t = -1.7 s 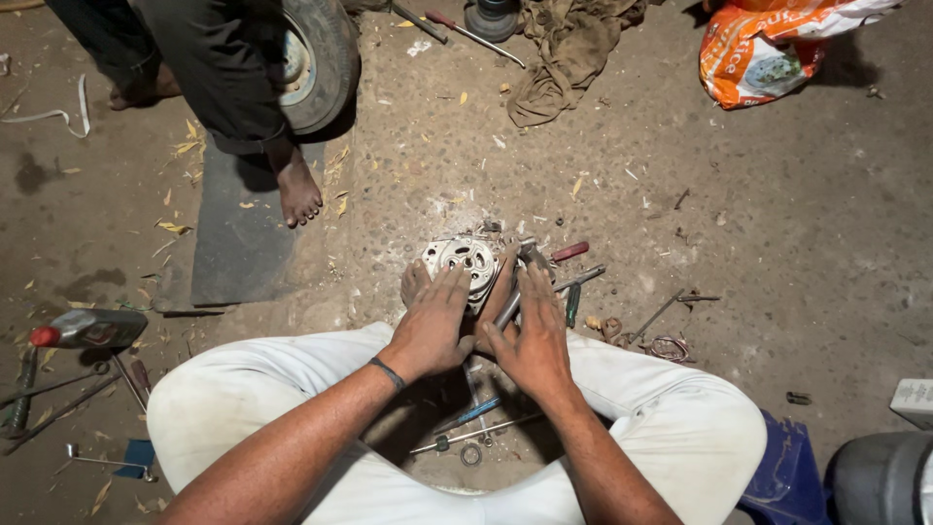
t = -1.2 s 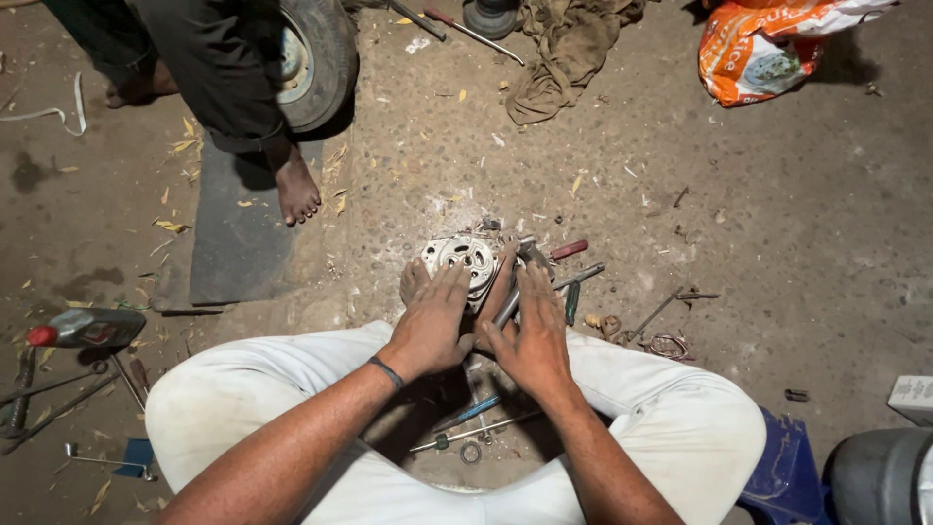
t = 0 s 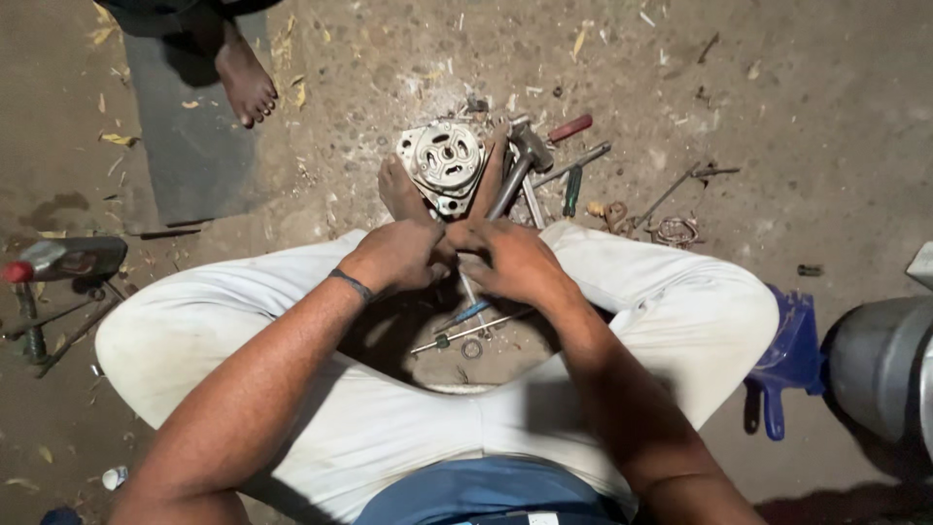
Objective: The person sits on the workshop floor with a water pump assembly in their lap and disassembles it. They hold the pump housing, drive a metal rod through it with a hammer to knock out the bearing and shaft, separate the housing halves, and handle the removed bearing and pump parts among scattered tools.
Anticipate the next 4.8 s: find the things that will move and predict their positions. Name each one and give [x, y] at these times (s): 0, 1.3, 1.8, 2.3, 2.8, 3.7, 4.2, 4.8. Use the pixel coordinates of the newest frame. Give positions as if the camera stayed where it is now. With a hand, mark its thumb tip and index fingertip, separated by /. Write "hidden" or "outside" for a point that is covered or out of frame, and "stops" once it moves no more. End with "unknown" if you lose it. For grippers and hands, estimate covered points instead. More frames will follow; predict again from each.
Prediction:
silver metal pump motor assembly: [445, 163] [441, 159] [442, 163] [456, 171] [459, 191] [474, 173] [469, 173] [515, 163]
left hand: [443, 270]/[438, 243] [468, 150]/[464, 138] [463, 166]/[461, 151] [452, 157]/[427, 136] [406, 136]/[419, 144] [421, 132]/[451, 129] [451, 141]/[482, 137] [502, 140]/[527, 134]
right hand: [466, 266]/[468, 226] [532, 184]/[548, 157] [539, 184]/[555, 159] [530, 188]/[543, 168] [518, 191]/[530, 175] [508, 203]/[507, 168] [567, 170]/[568, 139] [579, 168]/[574, 147]

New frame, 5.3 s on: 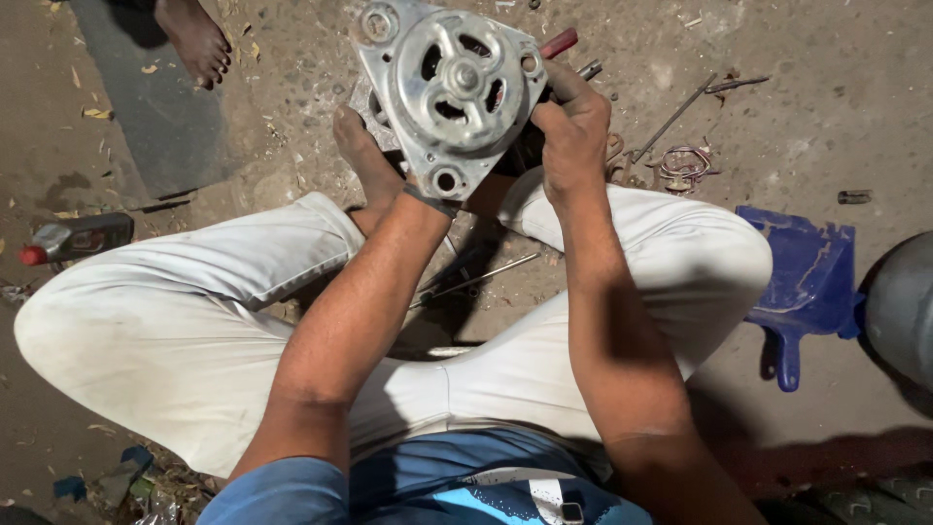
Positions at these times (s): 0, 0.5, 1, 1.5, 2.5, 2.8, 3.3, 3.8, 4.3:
silver metal pump motor assembly: [455, 90] [470, 73] [504, 93] [497, 92] [416, 120] [431, 117] [432, 102] [436, 100] [413, 98]
left hand: [468, 57]/[487, 46] [427, 64]/[434, 52] [438, 75]/[441, 58] [426, 63]/[428, 45] [366, 103]/[364, 88] [407, 95]/[394, 73] [461, 120]/[464, 74] [456, 98]/[465, 69] [437, 117]/[375, 100]
right hand: [535, 107]/[525, 62] [545, 98]/[543, 52] [534, 93]/[513, 93] [526, 104]/[508, 100] [490, 144]/[487, 135] [484, 139]/[487, 124] [486, 128]/[489, 117] stops

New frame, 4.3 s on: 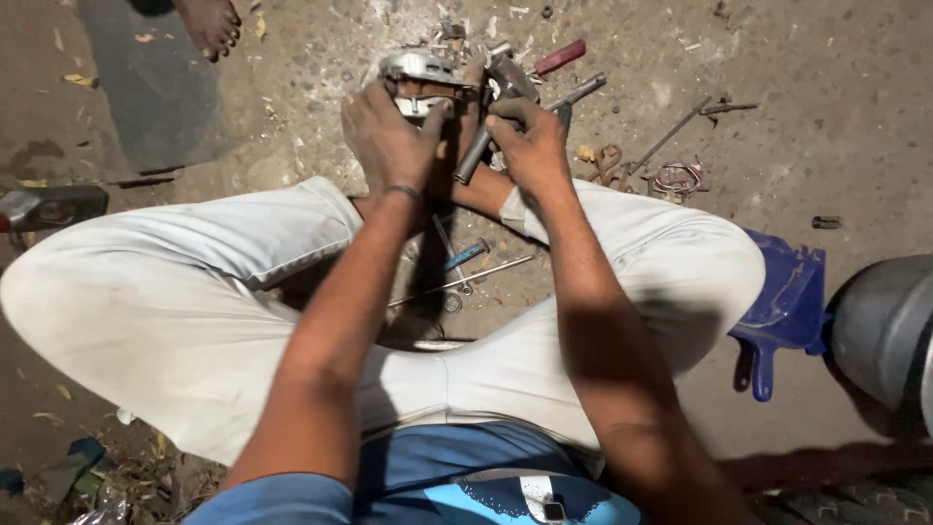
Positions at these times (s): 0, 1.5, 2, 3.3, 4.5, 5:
silver metal pump motor assembly: [420, 88] [431, 87] [402, 95] [380, 138] [360, 130] [359, 132]
left hand: [442, 109]/[382, 86] [448, 63]/[410, 24] [358, 73]/[364, 96] [342, 102]/[342, 101] [318, 90]/[312, 88] unknown
right hand: [491, 122]/[493, 111] [498, 114]/[499, 103] [496, 115]/[497, 104] [492, 118]/[496, 107] [522, 109]/[524, 111] unknown

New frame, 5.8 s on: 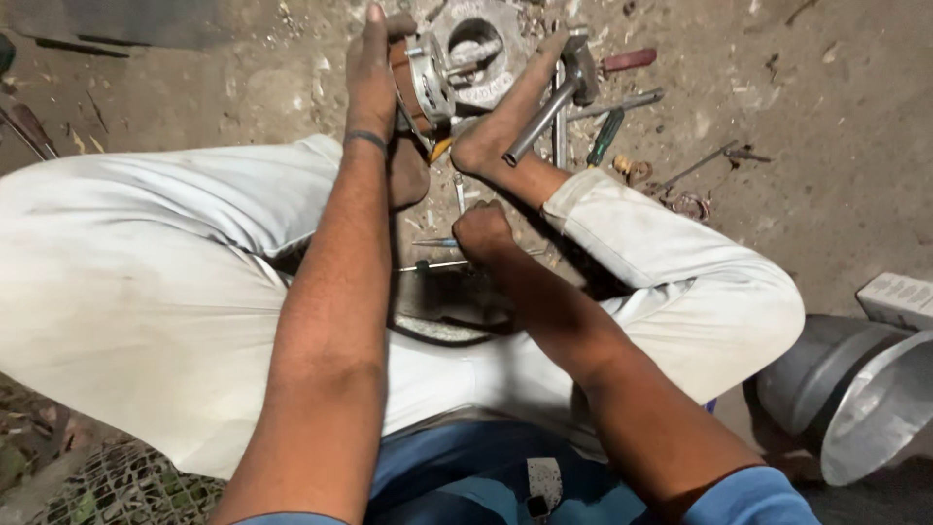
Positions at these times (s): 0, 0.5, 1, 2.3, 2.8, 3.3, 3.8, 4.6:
silver metal pump motor assembly: [420, 83] [434, 83] [438, 88] hidden hidden [385, 85] stops
steel-handled hammer: [554, 105] [554, 105] [554, 105] [554, 105] [554, 105] [554, 96] [714, 42] [570, 158]
blue steel chisel: [449, 242] [478, 227] [498, 233] [529, 47] [472, 55] [469, 77] [485, 53] [450, 33]
left hand: outside/[416, 11] outside/[409, 5] [416, 28]/[412, 17] [501, 93]/[501, 68] [456, 70]/[461, 46] [479, 99]/[484, 79] [499, 81]/[503, 54] [486, 51]/[461, 47]
right hand: [466, 237]/[468, 233] [486, 233]/[488, 218] [485, 240]/[506, 224] [569, 60]/[582, 70] [541, 96]/[575, 98] [526, 77]/[524, 83] [682, 30]/[663, 57] [543, 166]/[545, 190]

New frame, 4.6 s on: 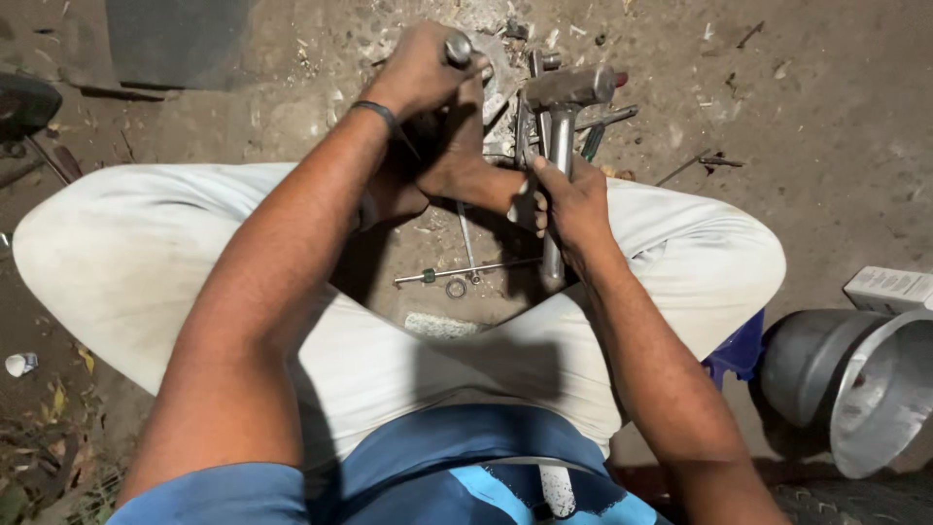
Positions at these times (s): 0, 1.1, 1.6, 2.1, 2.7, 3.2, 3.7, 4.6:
steel-handled hammer: [561, 143] [558, 134] [559, 140] [557, 117] [815, 49] [516, 119] [571, 166] [579, 129]
blue steel chisel: [450, 57] [447, 5] [458, 1] [460, 68] [455, 60] [460, 66] outside [455, 91]
left hand: [482, 71]/[460, 69] [489, 10]/[454, 21] [502, 4]/[462, 25] [494, 83]/[473, 80] [489, 78]/[470, 71] [481, 80]/[475, 76] outside [497, 99]/[494, 90]
right hand: [539, 158]/[542, 179] [530, 146]/[539, 166] [535, 148]/[540, 164] [532, 148]/[539, 165] [736, 105]/[731, 129] [510, 156]/[516, 171] [555, 169]/[552, 187] [549, 173]/[547, 194]

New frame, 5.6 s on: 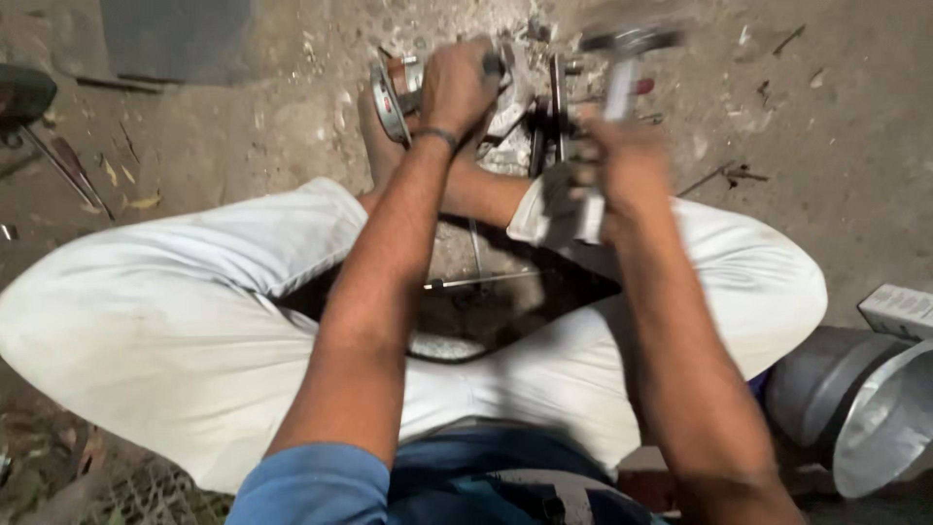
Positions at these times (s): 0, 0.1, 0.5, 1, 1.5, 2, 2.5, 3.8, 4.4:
steel-handled hammer: [617, 99] [751, 82] [540, 147] [841, 145] [601, 118] [579, 112] [889, 101] [549, 151] [832, 222]
blue steel chisel: [455, 82] [457, 95] [441, 101] [450, 94] [454, 93] [440, 59] [438, 42] [467, 96] [467, 91]
left hand: [491, 72]/[492, 65] [492, 91]/[495, 86] [489, 100]/[495, 89] [486, 94]/[491, 80] [502, 84]/[497, 86] [487, 52]/[478, 49] [472, 39]/[481, 26] [478, 102]/[472, 97] [472, 97]/[473, 89]
right hand: [595, 131]/[595, 148] [706, 111]/[696, 135] [538, 152]/[542, 159] [792, 98]/[754, 129] [567, 130]/[574, 143] [550, 131]/[555, 147] outside/[854, 15] [515, 176]/[527, 183] [713, 148]/[712, 155]

